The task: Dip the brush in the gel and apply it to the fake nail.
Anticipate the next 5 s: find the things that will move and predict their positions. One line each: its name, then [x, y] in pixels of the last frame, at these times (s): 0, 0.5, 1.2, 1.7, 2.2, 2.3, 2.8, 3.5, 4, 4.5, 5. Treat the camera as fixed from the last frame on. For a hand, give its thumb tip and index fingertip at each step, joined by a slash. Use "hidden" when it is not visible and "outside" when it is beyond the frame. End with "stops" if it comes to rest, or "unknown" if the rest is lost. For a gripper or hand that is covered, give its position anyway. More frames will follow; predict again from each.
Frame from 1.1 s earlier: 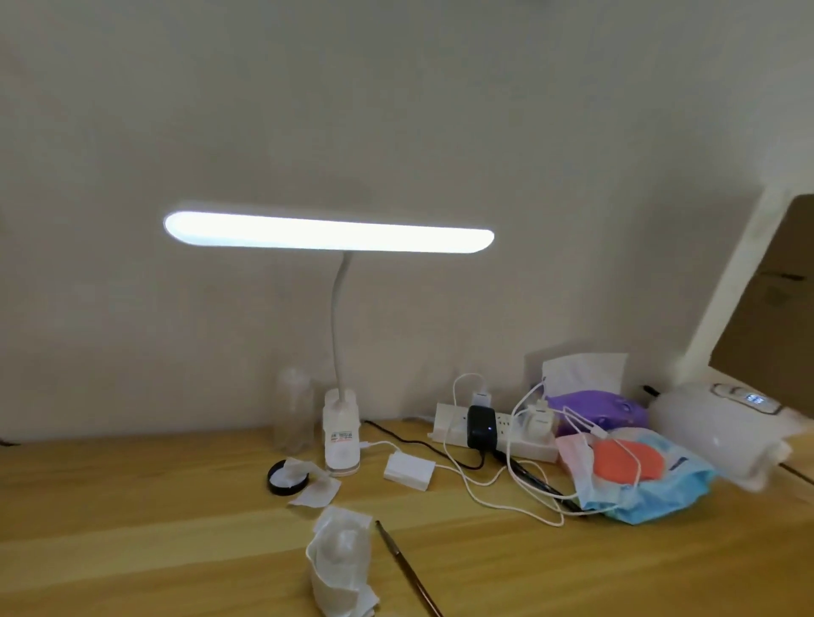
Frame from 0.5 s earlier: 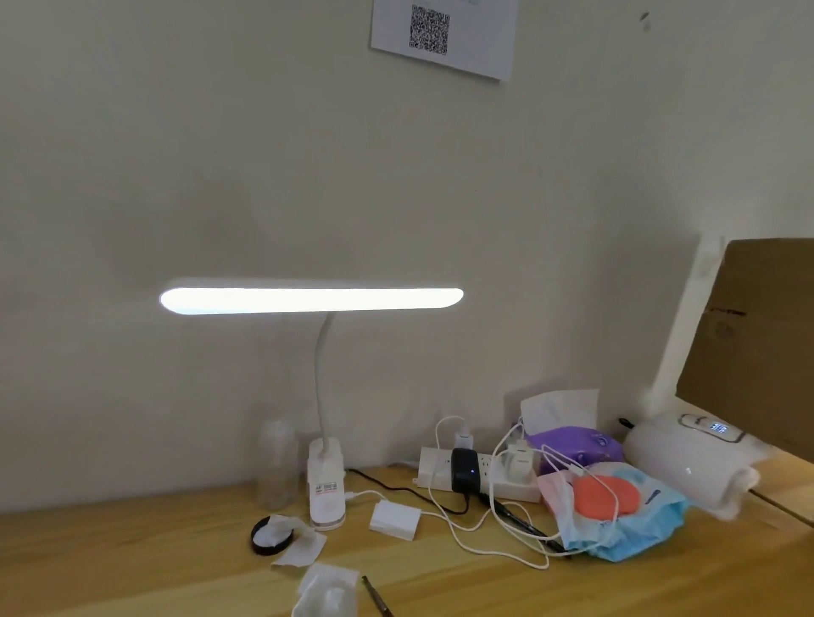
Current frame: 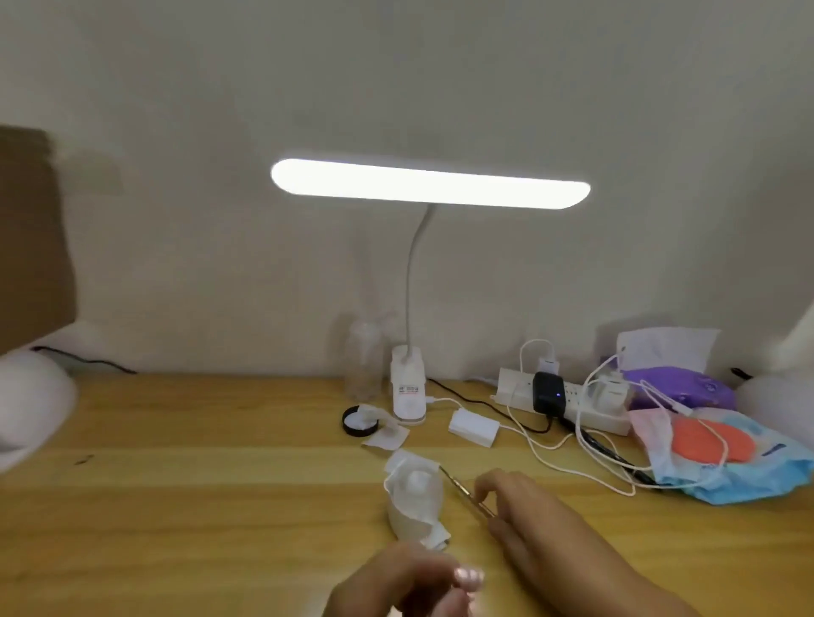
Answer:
brown-handled nail brush: [461, 466] [448, 430] [452, 445] [503, 461] [513, 465] [518, 459] [501, 459] [495, 471] [488, 477] [498, 472] [498, 482]
pink and white fake nail on metal holder: hidden [353, 482] [373, 491] [382, 499] [381, 498] [383, 498] [392, 507] [417, 524] [419, 532] [418, 527] [423, 537]

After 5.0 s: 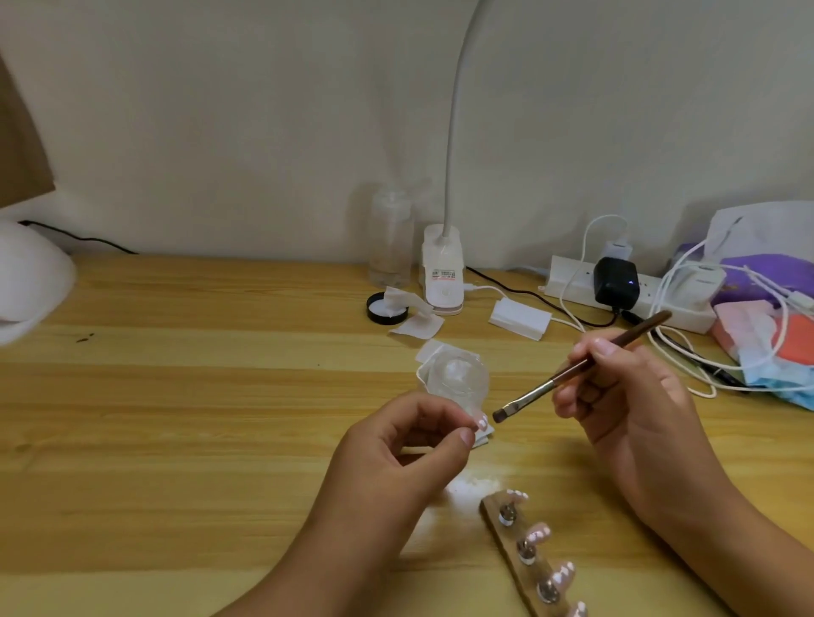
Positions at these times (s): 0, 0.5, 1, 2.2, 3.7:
pink and white fake nail on metal holder: [481, 424] [478, 430] [480, 426] [473, 413] [490, 438]
right hand: [590, 351]/[576, 360] [578, 356]/[558, 362] [577, 347]/[562, 359] [581, 353]/[564, 364] [582, 344]/[566, 351]

